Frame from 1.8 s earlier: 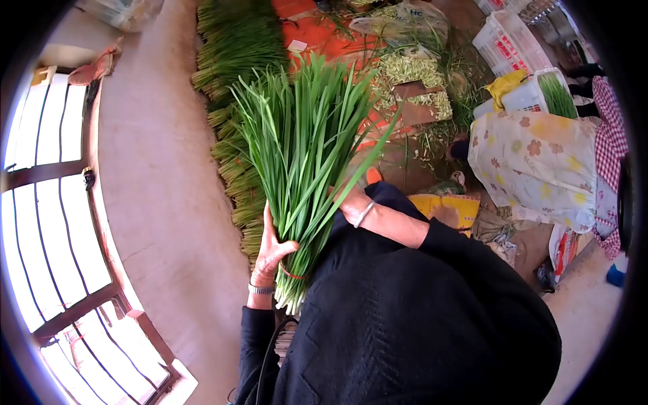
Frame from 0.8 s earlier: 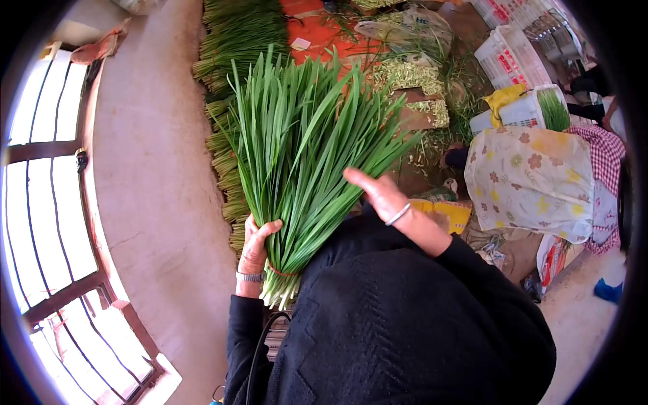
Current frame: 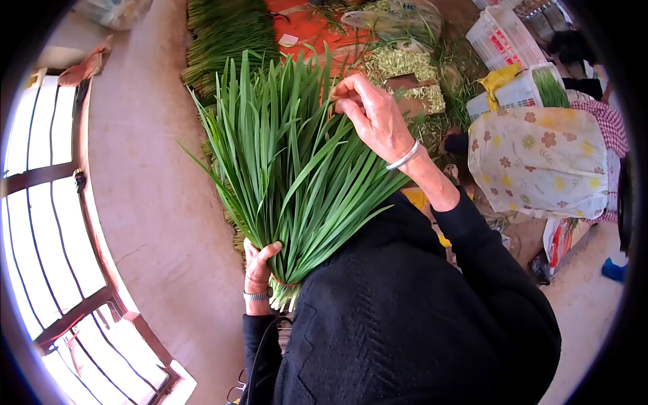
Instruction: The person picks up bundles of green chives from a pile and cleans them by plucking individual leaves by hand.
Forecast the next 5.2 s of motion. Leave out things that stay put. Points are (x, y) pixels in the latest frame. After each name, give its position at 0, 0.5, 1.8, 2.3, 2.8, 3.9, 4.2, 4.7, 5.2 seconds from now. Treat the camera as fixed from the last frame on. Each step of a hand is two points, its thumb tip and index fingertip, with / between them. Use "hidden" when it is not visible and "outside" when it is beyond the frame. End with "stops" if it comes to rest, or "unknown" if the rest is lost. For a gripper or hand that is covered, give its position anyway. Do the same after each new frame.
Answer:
bundle of green chives with red tie: (294, 182) hidden (295, 182) (294, 182) (271, 171) (340, 96) (373, 95) (383, 95) (397, 96)
right hand: (342, 101)/(341, 92) (337, 123)/(333, 107) (341, 136)/(332, 115) (341, 142)/(338, 134) (460, 42)/(453, 31) (383, 137)/(382, 107) (430, 147)/(427, 113) (432, 163)/(432, 128) (460, 19)/(455, 9)

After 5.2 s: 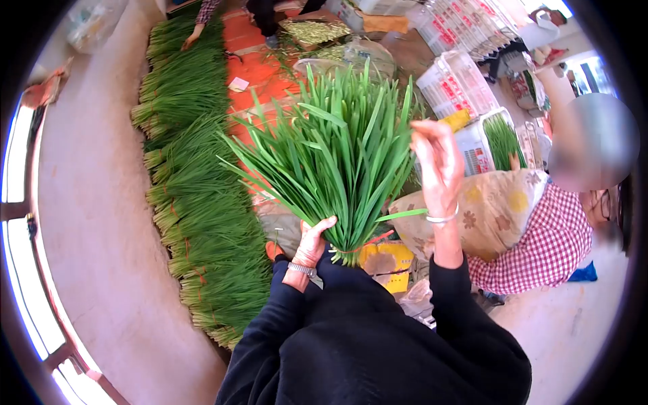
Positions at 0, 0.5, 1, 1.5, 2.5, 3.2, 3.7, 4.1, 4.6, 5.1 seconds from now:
bundle of green chives with red tie: (336, 172) (336, 180) (337, 177) (347, 163) (402, 126) (481, 118) stops
bundle of green chives with red tie: hidden hidden hidden hidden hidden hidden hidden (244, 297) (247, 288) (223, 265)
left hand: (334, 220)/(328, 203) (335, 228)/(326, 209) (337, 225)/(330, 207) (356, 199)/(349, 185) (416, 118)/(418, 120) (284, 256)/(271, 248) (222, 295)/(227, 302) (220, 300)/(212, 292) (227, 291)/(227, 292) (234, 294)/(213, 279)
right hand: (416, 139)/(414, 125) (357, 128)/(361, 124) (383, 122)/(381, 114) (395, 95)/(396, 93) (383, 240)/(377, 235) (324, 275)/(324, 267) (288, 284)/(286, 282) (277, 253)/(276, 252) (281, 257)/(281, 256) (276, 240)/(280, 258)

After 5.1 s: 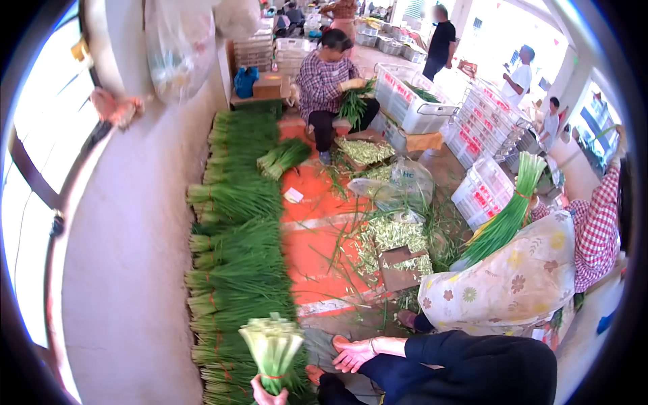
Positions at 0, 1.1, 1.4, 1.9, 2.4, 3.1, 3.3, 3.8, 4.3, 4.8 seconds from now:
bundle of green chives with red tie: (273, 362) (244, 305) (254, 331) (280, 374) (285, 382) (289, 380) (293, 378) (297, 381) (297, 375) (305, 372)
left hand: (287, 390)/(264, 373) (234, 353)/(234, 324) (241, 386)/(240, 365) outside/(260, 402) outside outside outside outside outside outside
right hand: (334, 345)/(331, 364) outside/(269, 342) (285, 340)/(278, 321) (341, 376)/(326, 363) (388, 378)/(382, 364) (366, 378)/(363, 369) (380, 349)/(387, 342) (319, 338)/(315, 326) (354, 271)/(348, 275) (319, 294)/(322, 285)

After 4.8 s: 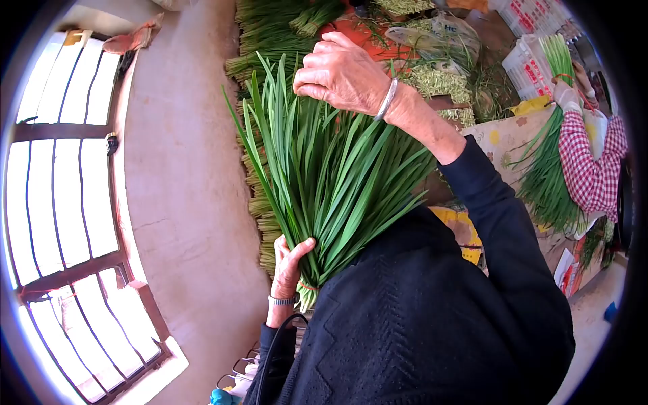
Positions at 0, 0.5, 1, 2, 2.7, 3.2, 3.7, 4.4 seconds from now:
bundle of green chives with red tie: (319, 187) (320, 185) (317, 184) (305, 183) (305, 188) (279, 175) (348, 173) (335, 173)
left hand: (310, 242)/(308, 229) (311, 240)/(308, 227) (312, 237)/(308, 222) (268, 224)/(279, 215) (275, 231)/(283, 221) (270, 188)/(274, 179) (332, 203)/(309, 156) (303, 212)/(309, 203)
right hand: (300, 94)/(304, 87) (309, 87)/(309, 78) (305, 93)/(308, 92) (355, 85)/(354, 83) (325, 117)/(323, 114) (362, 149)/(351, 160) (338, 152)/(318, 162) (452, 81)/(436, 71)

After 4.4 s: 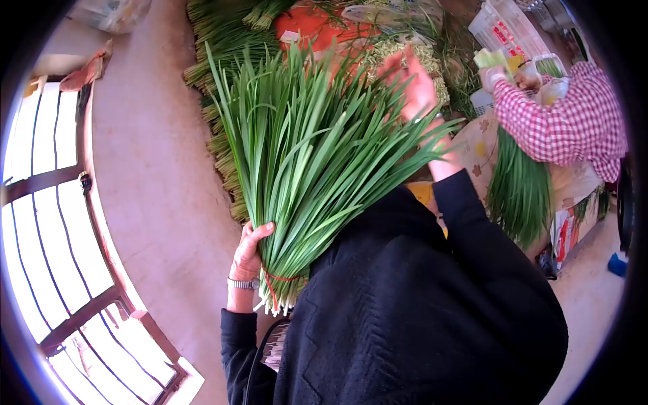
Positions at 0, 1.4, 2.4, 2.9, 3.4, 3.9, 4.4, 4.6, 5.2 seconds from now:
bundle of green chives with red tie: (299, 177) (267, 200) (269, 211) (269, 211) (267, 217) (272, 202) (279, 183) (278, 184) (278, 198)
left hand: (271, 225)/(277, 212) (258, 275)/(258, 253) (261, 286)/(258, 260) (262, 287)/(259, 262) (263, 292)/(262, 268) (273, 276)/(269, 254) (278, 250)/(272, 233) (278, 253)/(273, 237) (276, 269)/(272, 250)
right hand: (413, 58)/(394, 50) (349, 121)/(335, 113) (294, 179)/(297, 173) (304, 180)/(301, 181) (310, 181)/(302, 190) (326, 151)/(321, 159) (331, 123)/(329, 106) (321, 140)/(322, 123) (313, 169)/(313, 154)

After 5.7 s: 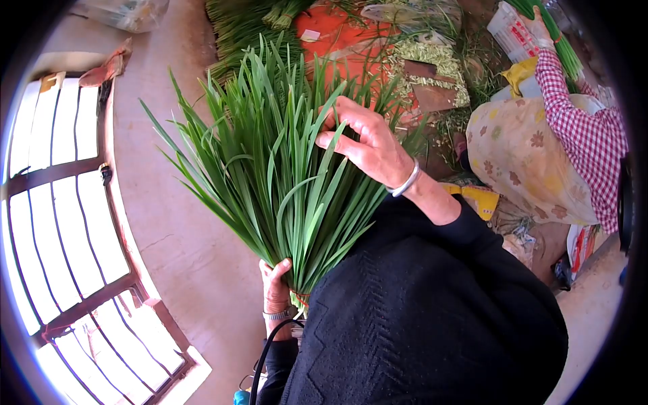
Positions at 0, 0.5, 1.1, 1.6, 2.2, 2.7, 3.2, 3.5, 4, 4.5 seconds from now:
bundle of green chives with red tie: (292, 187) (295, 189) (296, 193) (296, 192) (297, 193) (295, 201) (296, 197) (298, 198) stops
left hand: (287, 262)/(285, 242) (290, 266)/(287, 250) (296, 264)/(293, 248) (297, 259)/(293, 244) (297, 261)/(293, 248) (295, 271)/(292, 257) (294, 270)/(292, 252) (296, 268)/(293, 255) stops
right hand: (323, 144)/(327, 136) (371, 45)/(358, 40) (320, 139)/(320, 129) (316, 124)/(315, 125) (316, 115)/(315, 109) (306, 115)/(300, 108) (311, 128)/(309, 121) (301, 130)/(306, 127) (297, 110)/(296, 98) (326, 55)/(326, 57)

